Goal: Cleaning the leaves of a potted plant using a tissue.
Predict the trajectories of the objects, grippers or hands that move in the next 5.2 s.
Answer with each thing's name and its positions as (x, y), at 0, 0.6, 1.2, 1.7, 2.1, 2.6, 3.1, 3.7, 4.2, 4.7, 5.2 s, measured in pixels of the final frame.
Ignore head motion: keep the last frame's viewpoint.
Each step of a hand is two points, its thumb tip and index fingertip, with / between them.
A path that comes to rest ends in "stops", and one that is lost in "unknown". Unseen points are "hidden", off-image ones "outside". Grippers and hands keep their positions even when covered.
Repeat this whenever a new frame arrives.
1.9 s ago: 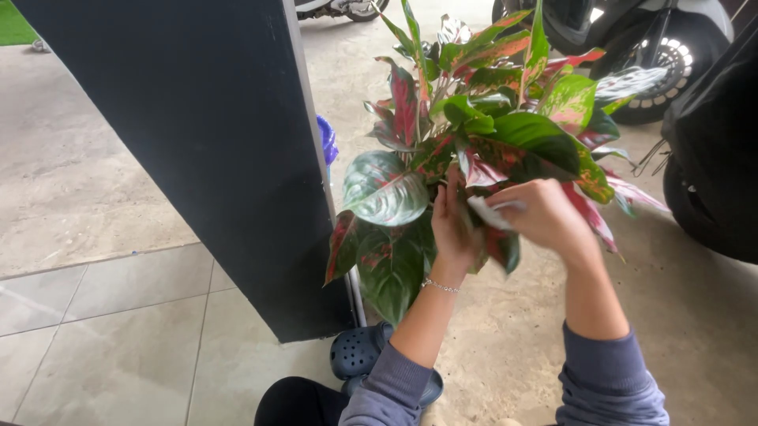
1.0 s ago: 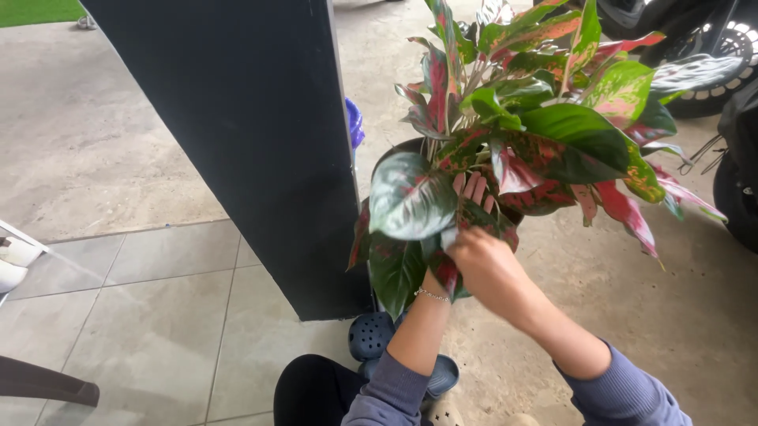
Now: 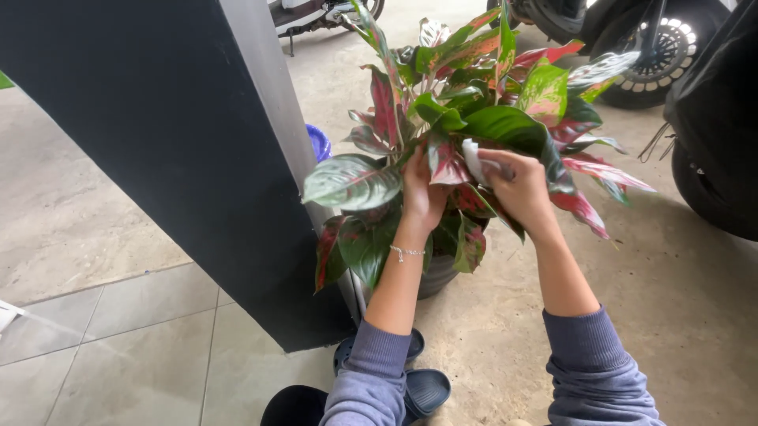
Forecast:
white tissue: (474, 160) (444, 189) (423, 217) (433, 225) (430, 229) (475, 203) (448, 193) (441, 203) (427, 271) (428, 242) (415, 257)
left hand: (419, 150)/(440, 140) (408, 188)/(437, 183) (408, 215)/(417, 207) (399, 213)/(414, 205) (397, 213)/(412, 207) (392, 214)/(411, 204) (398, 222)/(415, 211) (394, 228)/(410, 217) (390, 225)/(405, 213) (386, 216)/(405, 208) (385, 215)/(401, 206)
right hand: (488, 168)/(481, 150) (462, 198)/(446, 190) (445, 220)/(426, 215) (452, 227)/(434, 222) (446, 229)/(429, 226) (489, 202)/(471, 192) (462, 199)/(447, 187) (449, 215)/(436, 203) (448, 262)/(430, 262) (436, 245)/(418, 240) (431, 256)/(413, 253)

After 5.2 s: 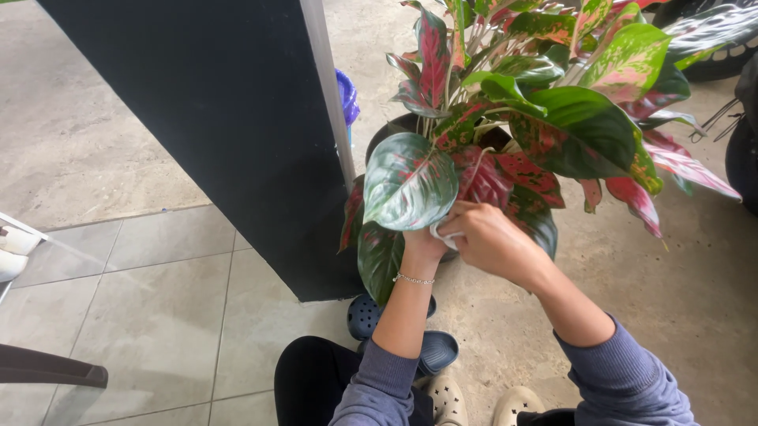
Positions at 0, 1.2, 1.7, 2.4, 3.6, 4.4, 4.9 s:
white tissue: (444, 234) (487, 175) (410, 193) (381, 237) (392, 223) (376, 236) (383, 221)
left hand: (416, 186)/(434, 178) (390, 170)/(409, 145) (371, 198)/(400, 171) (352, 204)/(397, 178) (368, 209)/(396, 183) (373, 212)/(395, 186) (371, 213)/(389, 185)
right hand: (462, 234)/(443, 230) (499, 178)/(487, 161) (420, 216)/(406, 202) (403, 261)/(387, 238) (407, 239)/(387, 232) (406, 250)/(376, 242) (407, 239)/(379, 231)

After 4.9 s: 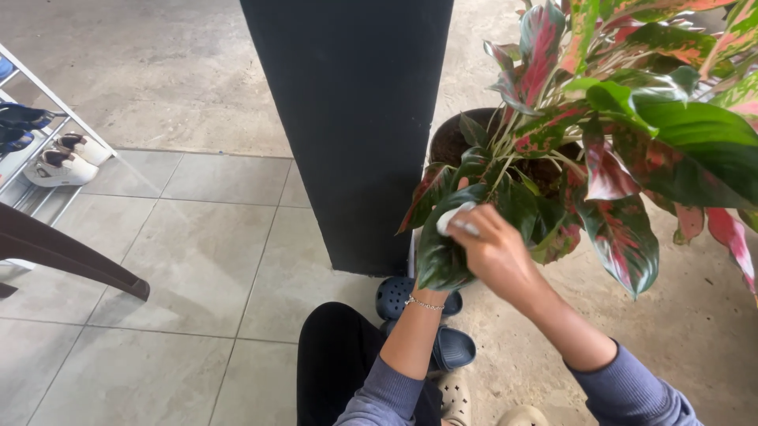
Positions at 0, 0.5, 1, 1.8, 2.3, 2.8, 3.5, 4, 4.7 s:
white tissue: (454, 219) (472, 204) (441, 242) (429, 238) (427, 248) (442, 279) (479, 268) (488, 273) (619, 224)
left hand: (439, 208)/(463, 182) (425, 212)/(459, 206) (427, 210)/(462, 191) (432, 209)/(460, 185) (428, 222)/(446, 212) (435, 209)/(464, 189) (458, 209)/(490, 192) (459, 210)/(495, 192) (445, 195)/(498, 171)
right hand: (476, 241)/(447, 228) (486, 232)/(464, 215) (459, 277)/(438, 255) (446, 278)/(425, 249) (447, 284)/(427, 254) (466, 308)/(448, 284) (503, 304)/(483, 280) (509, 302)/(492, 280) (625, 239)/(625, 228)

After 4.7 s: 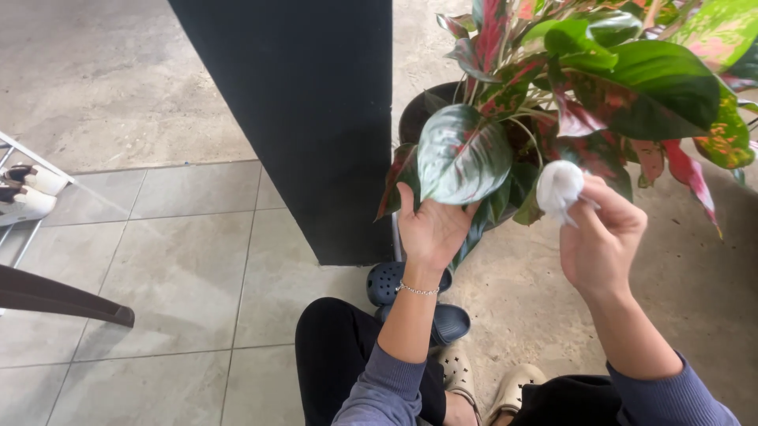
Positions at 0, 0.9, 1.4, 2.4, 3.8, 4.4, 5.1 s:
white tissue: (559, 189) (441, 162) (419, 223) (455, 149) (700, 132) (695, 162) (667, 176)
left hand: (396, 179)/(446, 149) (404, 154)/(435, 139) (410, 173)/(442, 160) (389, 165)/(449, 139) (603, 129)/(614, 117) (651, 187)/(658, 165) (606, 162)/(615, 146)
right hand: (565, 203)/(564, 193) (456, 188)/(436, 173) (445, 232)/(429, 220) (478, 166)/(457, 153) (713, 136)/(707, 111) (727, 166)/(708, 138) (688, 187)/(668, 171)

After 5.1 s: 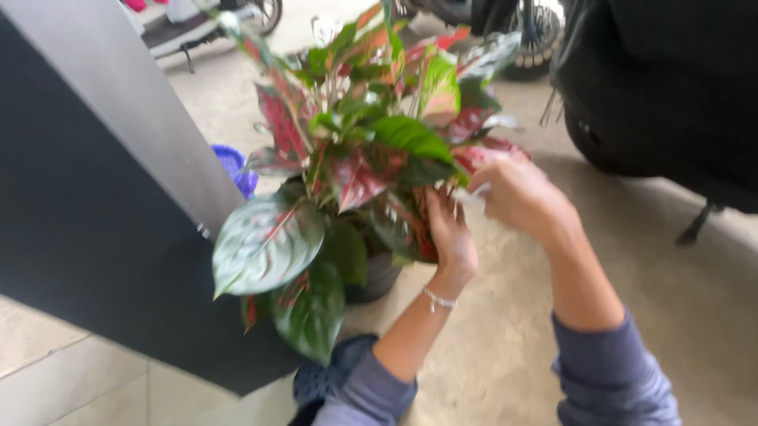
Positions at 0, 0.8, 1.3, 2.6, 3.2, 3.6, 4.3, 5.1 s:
white tissue: (473, 195) (477, 236) (427, 189) (429, 212) (424, 242) (422, 183) (423, 243) (437, 234)
left hand: (433, 193)/(438, 176) (371, 181)/(398, 152) (350, 193)/(392, 167) (346, 280)/(361, 252) (363, 211)/(382, 187) (376, 198)/(398, 178) (388, 195)/(398, 172) (390, 199)/(409, 170)
right hand: (489, 201)/(472, 191) (483, 224)/(468, 225) (440, 188)/(431, 176) (442, 229)/(431, 220) (442, 257)/(428, 245) (438, 187)/(427, 182) (444, 245)/(428, 242) (459, 246)/(446, 240)

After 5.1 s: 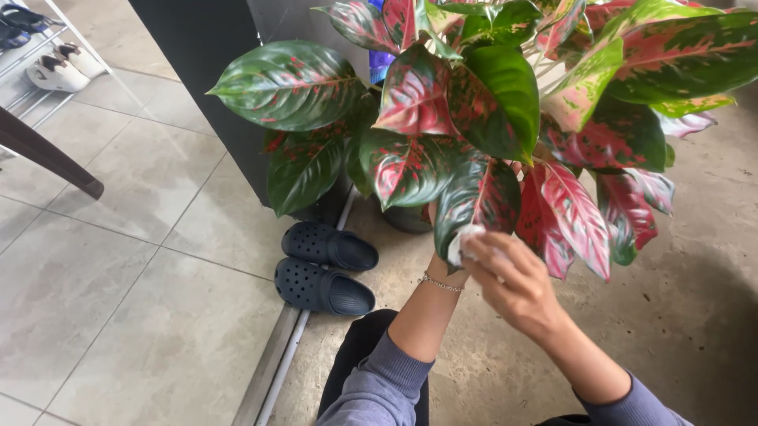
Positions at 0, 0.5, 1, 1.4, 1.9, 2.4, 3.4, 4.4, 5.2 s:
white tissue: (463, 244) (457, 259) (435, 227) (443, 209) (503, 174) (494, 152) (507, 190) (491, 255) (621, 185)
left hand: (448, 175)/(493, 152) (448, 168)/(489, 149) (470, 167)/(500, 152) (471, 180)/(495, 165) (468, 168)/(489, 148) (448, 176)/(475, 154) (448, 178)/(474, 162) (430, 181)/(459, 160) (517, 202)/(525, 173)
right hand: (482, 274)/(466, 257) (476, 289)/(458, 269) (463, 239)/(442, 231) (465, 227)/(445, 216) (520, 183)/(506, 172) (499, 183)/(488, 161) (517, 221)/(495, 192) (512, 271)/(492, 256) (631, 192)/(634, 168)

